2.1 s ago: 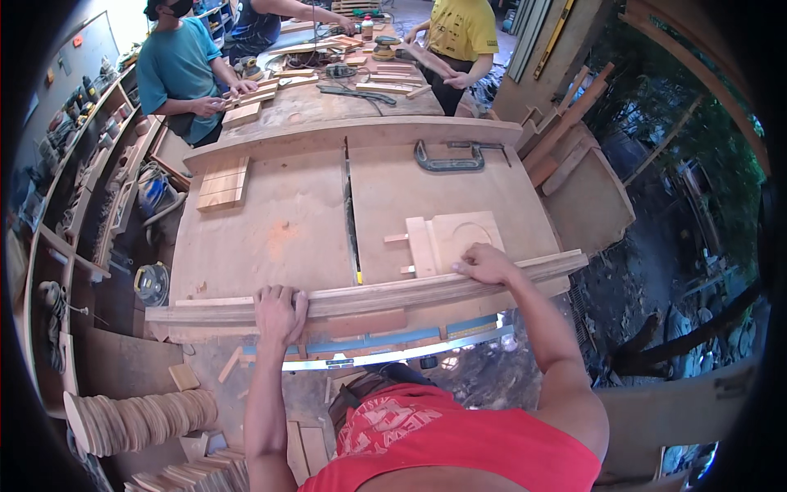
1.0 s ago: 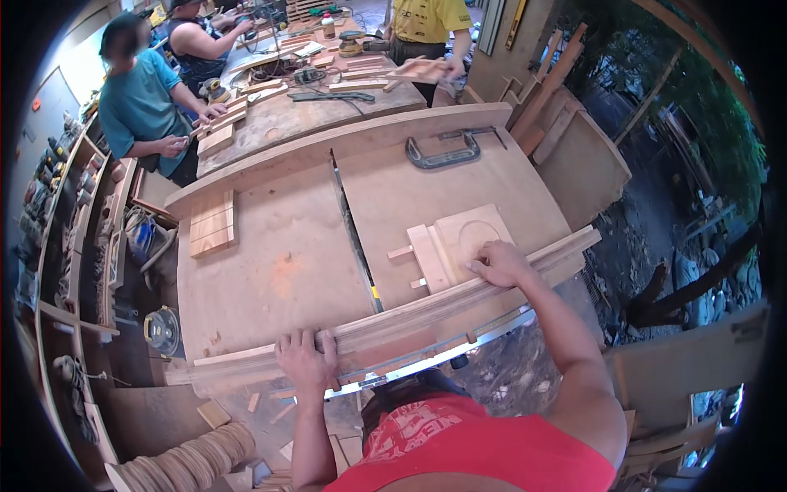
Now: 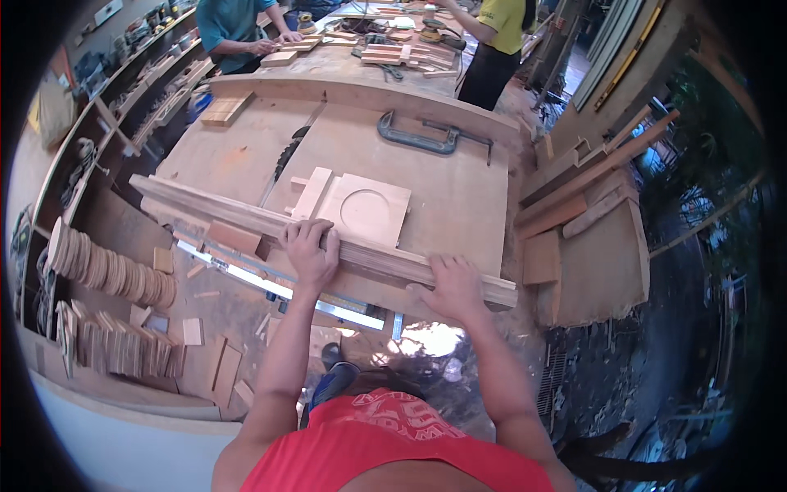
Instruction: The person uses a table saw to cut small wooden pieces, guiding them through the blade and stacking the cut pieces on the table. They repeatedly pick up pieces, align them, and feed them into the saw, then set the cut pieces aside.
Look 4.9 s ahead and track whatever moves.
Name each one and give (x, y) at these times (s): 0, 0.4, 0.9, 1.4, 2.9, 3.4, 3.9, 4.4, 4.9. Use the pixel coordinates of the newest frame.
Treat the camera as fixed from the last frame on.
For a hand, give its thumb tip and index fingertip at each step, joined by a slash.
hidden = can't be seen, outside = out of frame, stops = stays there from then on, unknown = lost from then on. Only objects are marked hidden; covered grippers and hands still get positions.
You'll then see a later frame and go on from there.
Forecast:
pale wooden panel with round recess: (357, 209) (357, 209) (357, 209) (357, 209) (357, 209) (357, 209) (357, 209) (344, 204) (333, 199)
pinkish wooden panel with round recess and rails: (391, 54) hidden hidden hidden (379, 64) (375, 65) (418, 3) (367, 176) (260, 391)
left hand: (335, 231)/(330, 223) (351, 238)/(347, 234) (359, 242)/(353, 238) (345, 239)/(341, 236) (430, 315)/(413, 326) (525, 303)/(519, 319) (539, 390)/(529, 404) (492, 235)/(440, 221) (294, 464)/(277, 435)
right hand: (413, 289)/(434, 256) (433, 292)/(453, 259) (441, 290)/(459, 258) (483, 272)/(494, 234) (407, 56)/(406, 49) (402, 55)/(402, 56) (464, 18)/(461, 3) (511, 170)/(485, 143) (345, 216)/(350, 188)

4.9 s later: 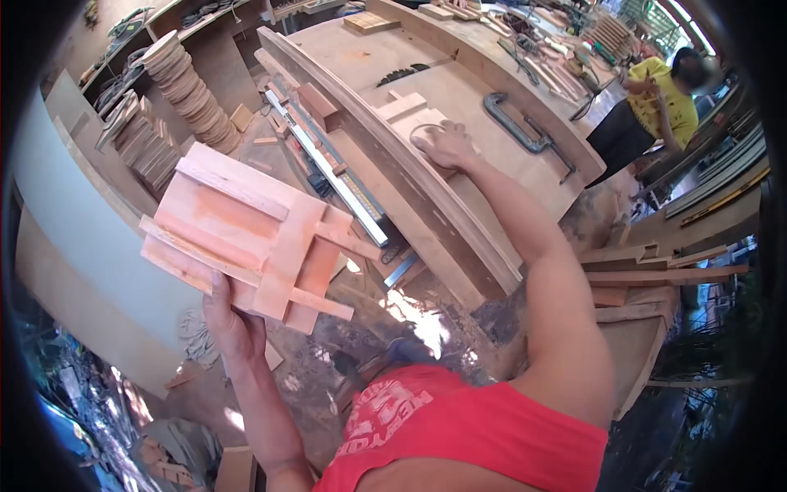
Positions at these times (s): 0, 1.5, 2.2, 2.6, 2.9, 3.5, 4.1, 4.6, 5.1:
plywood crosscut sled: (430, 111) (430, 111) (430, 111) (430, 111) (430, 111) (393, 127) (382, 118) (379, 114) (375, 109)
pale wooden panel with round recess: (418, 124) (508, 175) stops
pinkish wooden panel with round recess and rails: (246, 236) (417, 96) (424, 127) (410, 126) (411, 126) (405, 128) (399, 130) (407, 130) (397, 129)
left hand: (215, 268)/(226, 244) (320, 60)/(325, 49) (315, 64)/(317, 57) (314, 64)/(315, 57) (305, 75)/(313, 62) (300, 85)/(316, 65) (294, 87)/(312, 67) stops
right hand: (419, 142)/(438, 127) (410, 119)/(416, 101) (424, 116)/(450, 109) (410, 116)/(436, 110) (413, 113)/(435, 112) (409, 114)/(434, 114) (406, 114)/(431, 117) (415, 109)/(434, 116) (408, 110)/(425, 114)

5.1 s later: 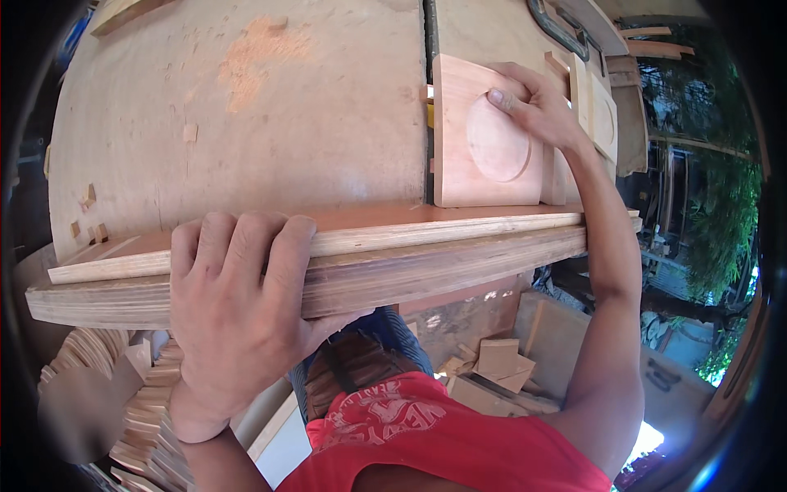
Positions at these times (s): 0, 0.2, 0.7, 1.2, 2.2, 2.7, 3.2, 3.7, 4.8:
plywood crosscut sled: (369, 105) (371, 111) (371, 116) (382, 116) (380, 116) (386, 59) (382, 36) (379, 58) (379, 58)
pinkish wooden panel with round recess and rails: (489, 134) (493, 133) (493, 134) (497, 131) (492, 134) (482, 149) (517, 115) (667, 278) (603, 261)
left hand: (354, 312)/(292, 232) (350, 306)/(295, 232) (338, 301)/(298, 232) (340, 297)/(298, 230) (343, 301)/(295, 228) (365, 317)/(297, 258) (350, 291)/(299, 248) (688, 417)/(721, 408) (644, 294)/(623, 276)
right hand: (489, 93)/(487, 72) (491, 93)/(486, 74) (495, 93)/(489, 74) (496, 92)/(491, 73) (492, 94)/(485, 76) (474, 109)/(474, 80) (547, 84)/(545, 43) (698, 284)/(702, 253) (579, 243)/(563, 254)

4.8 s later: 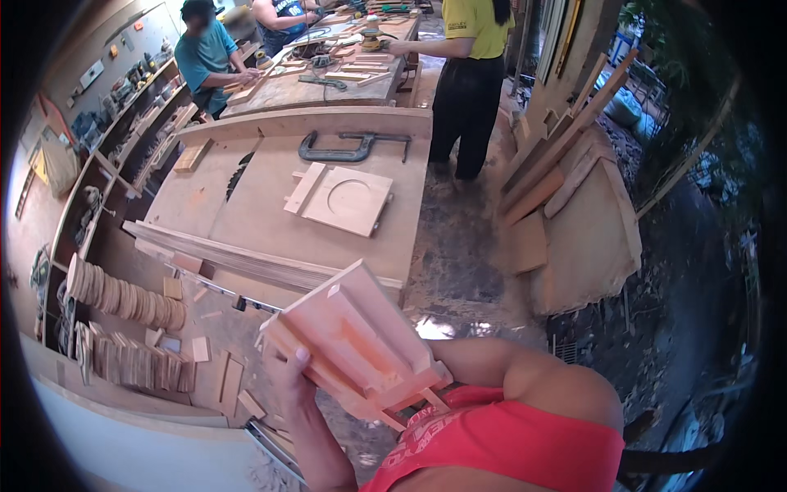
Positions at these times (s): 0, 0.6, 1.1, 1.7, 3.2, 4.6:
pinkish wooden panel with round recess and rails: (354, 344) (504, 166) (485, 104) (414, 86) (398, 79) (372, 48)
left hand: (299, 348)/(295, 322) (524, 181)/(489, 179) (507, 107)/(497, 106) (419, 85)/(404, 95) (406, 74)/(396, 82) (347, 45)/(349, 49)
right hand: (358, 332)/(344, 343) (523, 166)/(513, 136) (485, 84)/(475, 90) (366, 59)/(369, 68) (370, 65)/(371, 77) (360, 71)/(366, 75)

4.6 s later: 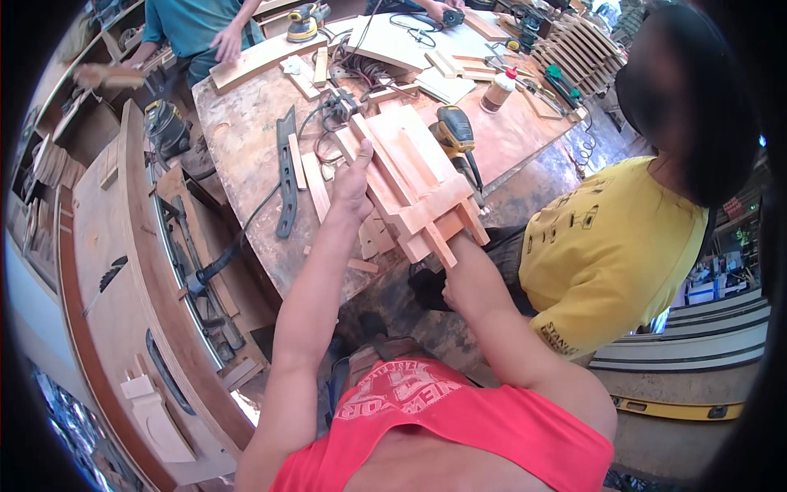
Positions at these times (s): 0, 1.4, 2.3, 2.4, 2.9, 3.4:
pinkish wooden panel with round recess and rails: (412, 178) (374, 224) hidden hidden hidden hidden
short wooden strip: hidden (414, 273) (135, 426) (133, 406) (131, 355) (140, 370)
left hand: (365, 139)/(376, 140) (368, 213)/(371, 201) outside outside/(121, 486) (133, 462)/(132, 458) (98, 403)/(98, 397)
right hand: (383, 177)/(392, 186) (423, 286)/(399, 274) (136, 433)/(139, 424) (127, 408)/(131, 399) (133, 363)/(139, 357) (145, 384)/(152, 380)

